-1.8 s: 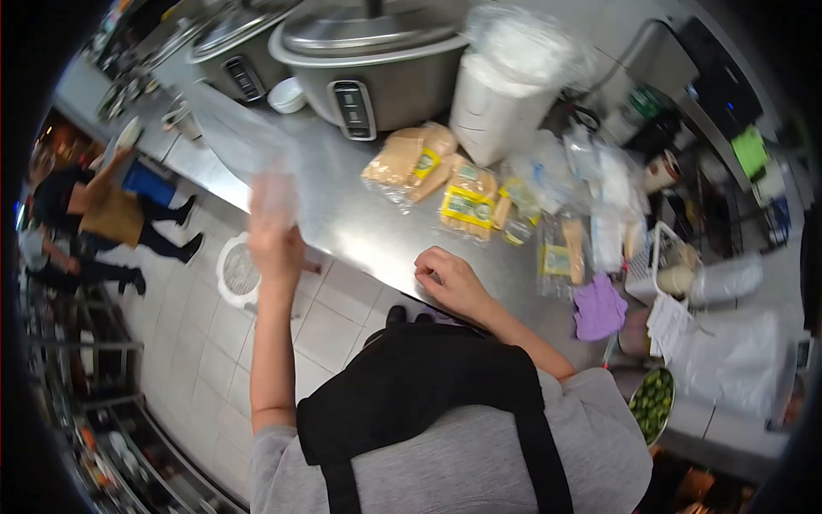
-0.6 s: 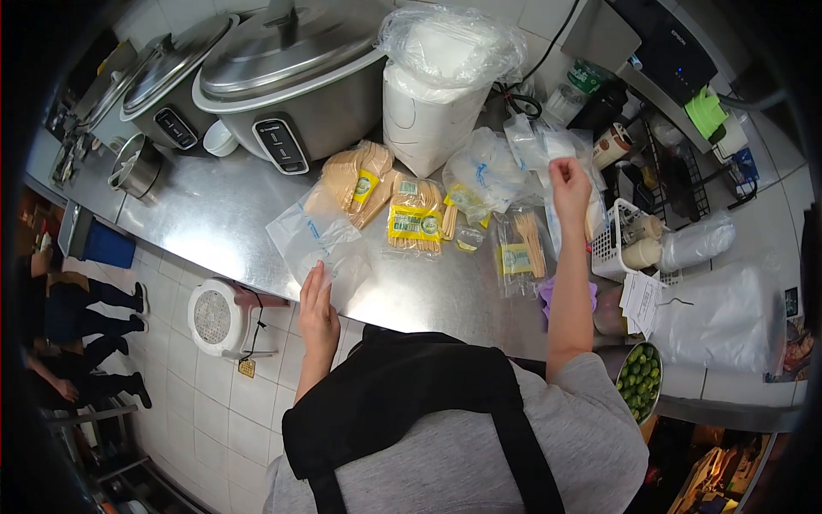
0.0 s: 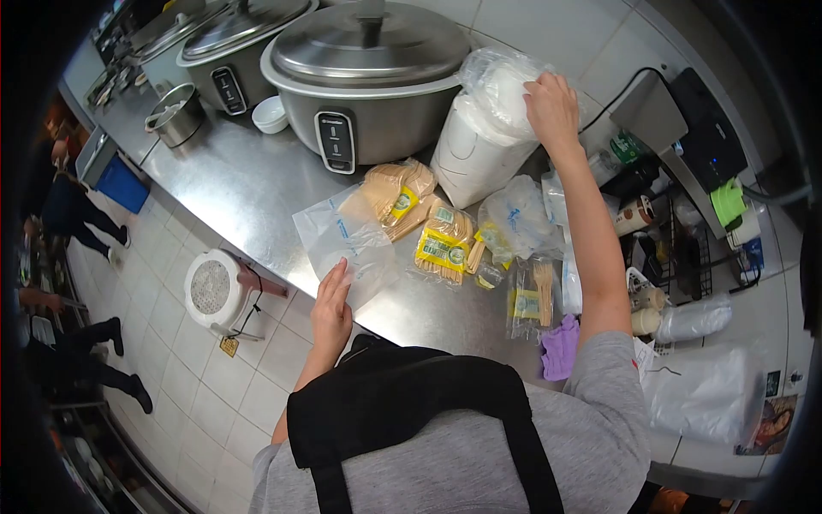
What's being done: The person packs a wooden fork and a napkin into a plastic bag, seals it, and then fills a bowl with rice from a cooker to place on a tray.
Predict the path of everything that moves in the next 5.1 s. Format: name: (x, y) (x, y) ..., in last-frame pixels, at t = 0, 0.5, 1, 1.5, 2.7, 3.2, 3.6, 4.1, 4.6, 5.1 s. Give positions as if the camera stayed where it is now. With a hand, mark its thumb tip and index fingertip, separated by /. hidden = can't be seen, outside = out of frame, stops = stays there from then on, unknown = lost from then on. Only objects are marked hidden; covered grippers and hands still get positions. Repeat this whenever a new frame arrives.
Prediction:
clear plastic bag with blue print: (344, 242) (338, 244) (333, 241) (328, 240) (327, 271) (324, 260) (325, 253) (335, 256) stops
white paper napkin: (514, 95) (511, 93) (499, 121) (365, 288) (303, 274) (301, 272) (297, 264) stops
wooden spoon: hidden hidden hidden hidden hidden hidden hidden (476, 255) (479, 262) (493, 288)
left hand: (340, 303)/(351, 275) (335, 302)/(345, 274) (326, 293)/(334, 257) (332, 282)/(340, 242) (373, 344)/(374, 295) (363, 335)/(371, 289) (289, 275)/(287, 256) (303, 282)/(301, 255) (376, 296)/(387, 266) (422, 317)/(433, 302)
right hand: (528, 94)/(528, 92) (522, 95)/(524, 92) (524, 137)/(548, 95) (383, 286)/(372, 271) (320, 273)/(313, 269) (315, 263)/(315, 252) (312, 251)/(312, 241) (444, 291)/(444, 288) (477, 265)/(481, 270) (486, 307)/(484, 316)

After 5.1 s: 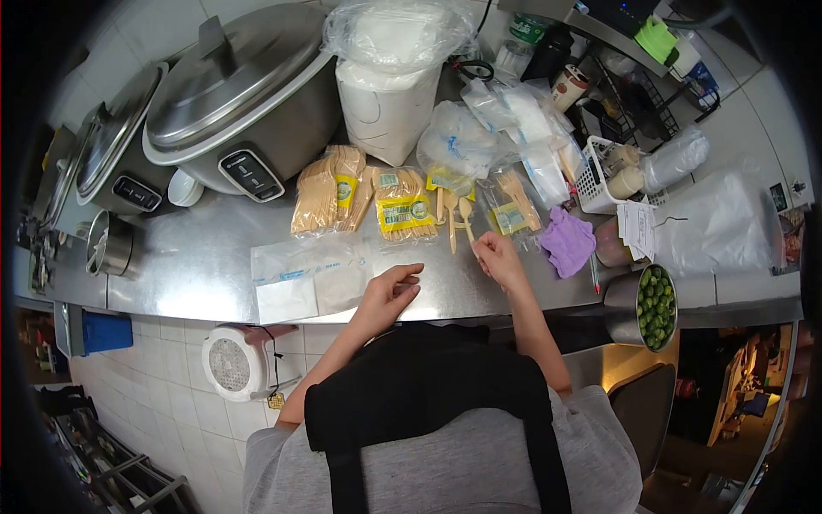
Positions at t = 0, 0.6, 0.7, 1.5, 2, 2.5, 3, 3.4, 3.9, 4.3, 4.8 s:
clear plastic bag with blue print: (310, 276) (310, 276) (310, 276) (310, 276) (310, 276) (310, 276) (317, 277) (321, 271) (289, 260) (271, 253) (332, 249)
white paper napkin: (286, 299) (286, 299) (286, 299) (286, 299) (286, 299) (286, 299) (286, 299) (302, 296) (257, 288) (229, 288) (280, 301)
wooden spoon: (469, 224) (401, 288) (398, 288) (380, 297) (377, 305) (328, 321) (397, 275) (337, 271) (294, 291) (283, 281) (336, 289)
wooden fork: (516, 198) (520, 201) (520, 199) (531, 240) (388, 313) (331, 323) (399, 276) (339, 270) (297, 290) (289, 276) (343, 284)
left hand: (418, 287)/(420, 268) (391, 261)/(400, 250) (386, 261)/(396, 251) (354, 264)/(369, 250) (346, 265)/(354, 253) (266, 289)/(278, 296) (266, 254)/(270, 246) (310, 230)/(309, 231) (258, 248)/(258, 249) (238, 247)/(237, 246) (276, 298)/(277, 269)
right hand: (472, 244)/(474, 252) (523, 230)/(526, 229) (523, 230)/(526, 227) (549, 248)/(552, 245) (404, 312)/(398, 305) (361, 324)/(340, 309) (428, 275)/(425, 282) (352, 265)/(351, 271) (338, 282)/(334, 278) (286, 221)/(266, 202) (327, 203)/(325, 200)

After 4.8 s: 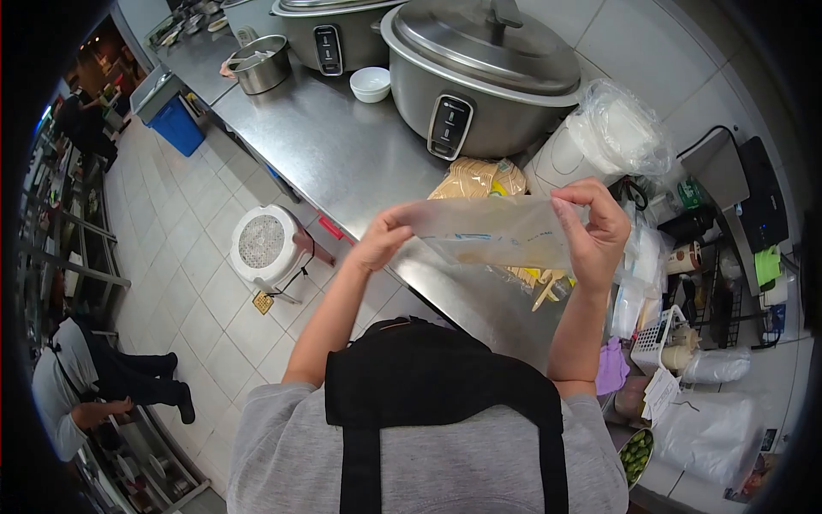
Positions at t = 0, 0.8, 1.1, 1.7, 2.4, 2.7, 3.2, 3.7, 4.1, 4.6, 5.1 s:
clear plastic bag with blue print: (485, 231) (468, 204) (468, 214) (460, 270) (469, 281) (471, 278) (481, 274) (461, 259) (446, 254) (441, 236) (425, 245)
white paper napkin: (434, 229) (458, 222) (451, 230) (440, 257) (455, 269) (451, 267) (463, 267) (439, 278) (429, 279) (426, 261) (426, 239)
wooden spoon: (489, 258) (443, 243) (440, 246) hidden hidden hidden hidden (438, 291) (438, 288) (437, 269) hidden
wooden fork: (493, 260) (447, 245) (445, 249) hidden hidden hidden hidden (442, 288) (442, 284) (441, 265) hidden
left hand: (412, 225)/(424, 206) (402, 203)/(414, 209) (398, 209)/(409, 218) (405, 281)/(406, 276) (414, 275)/(417, 248) (440, 291)/(462, 269) (451, 279)/(464, 259) (425, 279)/(429, 284) (421, 275)/(431, 280) (418, 262)/(429, 260) (418, 287)/(417, 279)
right hand: (558, 201)/(561, 198) (524, 275)/(534, 254) (548, 238)/(551, 209) (519, 295)/(519, 292) (521, 284)/(519, 290) (523, 283)/(523, 289) (543, 265)/(548, 260) (543, 239)/(543, 232) (495, 219)/(493, 209) (458, 214)/(456, 213) (444, 288)/(443, 281)

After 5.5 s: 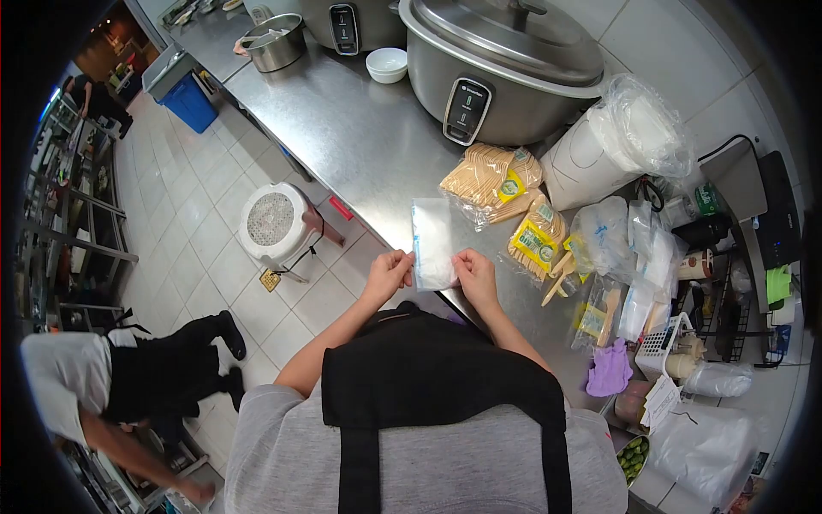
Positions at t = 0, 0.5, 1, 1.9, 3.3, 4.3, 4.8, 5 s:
clear plastic bag with blue print: (433, 244) (449, 249) (459, 249) (455, 249) (445, 270) (434, 269) (495, 298) (600, 277)
white paper napkin: (433, 247) (448, 249) (456, 251) (452, 249) (445, 272) (432, 265) (493, 299) (599, 275)
left hand: (413, 255)/(413, 268) (456, 263)/(459, 257) (475, 255)/(478, 253) (471, 250)/(478, 246) (438, 263)/(456, 268) (441, 264)/(444, 259) (446, 240)/(448, 234) (475, 248)/(478, 243)
right hand: (453, 258)/(453, 265) (467, 265)/(466, 271) (619, 256)/(620, 251) (794, 287)/(788, 286) (472, 269)/(472, 224) (458, 291)/(454, 297) (544, 313)/(538, 324) (642, 307)/(630, 313)

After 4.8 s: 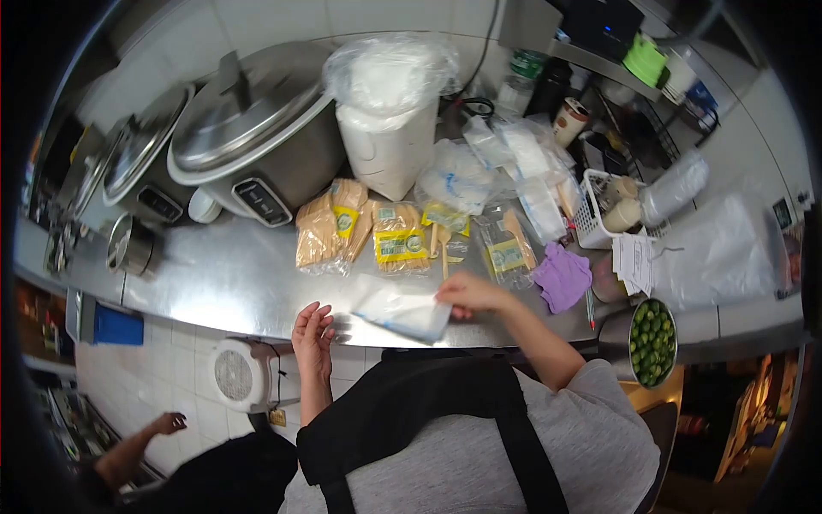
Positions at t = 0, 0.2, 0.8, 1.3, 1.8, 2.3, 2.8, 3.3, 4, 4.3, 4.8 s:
clear plastic bag with blue print: (403, 312) (475, 219) (545, 209) stops
white paper napkin: (406, 312) (477, 217) (544, 211) (544, 211) (544, 211) (544, 211) (544, 211) hidden hidden hidden hidden
left hand: (315, 312)/(316, 304) (338, 299)/(341, 292) (375, 297)/(379, 290) (429, 337)/(437, 333) (451, 354)/(458, 351) (455, 337)/(462, 332) (456, 333)/(462, 328) (436, 350)/(440, 343) (285, 364)/(286, 354) (215, 380)/(213, 369) (191, 400)/(190, 394)
right hand: (436, 298)/(442, 309) (521, 214)/(517, 228) (518, 255)/(518, 250) (512, 382)/(519, 376) (530, 500)/(526, 490) outside/(542, 504) (538, 509)/(538, 501) (539, 490)/(531, 485) (399, 371)/(396, 364) (233, 327)/(234, 316) (210, 226)/(213, 202)

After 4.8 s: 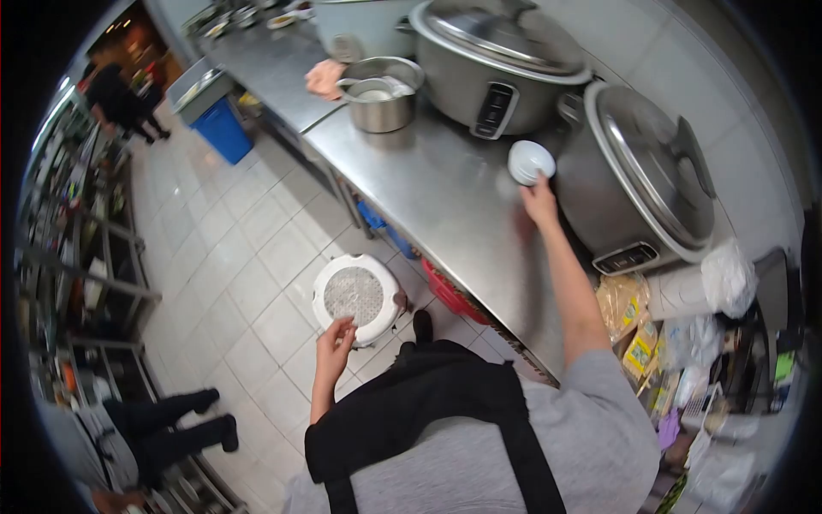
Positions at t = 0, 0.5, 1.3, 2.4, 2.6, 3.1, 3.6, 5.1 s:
small white bowl: (530, 162) (522, 157) (467, 122) (365, 174) (355, 176) (309, 173) hidden (329, 147)
steel rice cooker lid: (658, 161) (658, 161) (658, 161) (665, 89) (591, 14) outside outside outside
left hand: (352, 330)/(351, 319) (395, 280)/(396, 266) (388, 158)/(410, 171) (337, 155)/(368, 161) (328, 159)/(358, 163) (281, 165)/(312, 163) unknown
right hand: (523, 188)/(539, 171) (517, 177)/(522, 178) (471, 152)/(473, 155) (710, 83)/(715, 62) outside outside outside outside

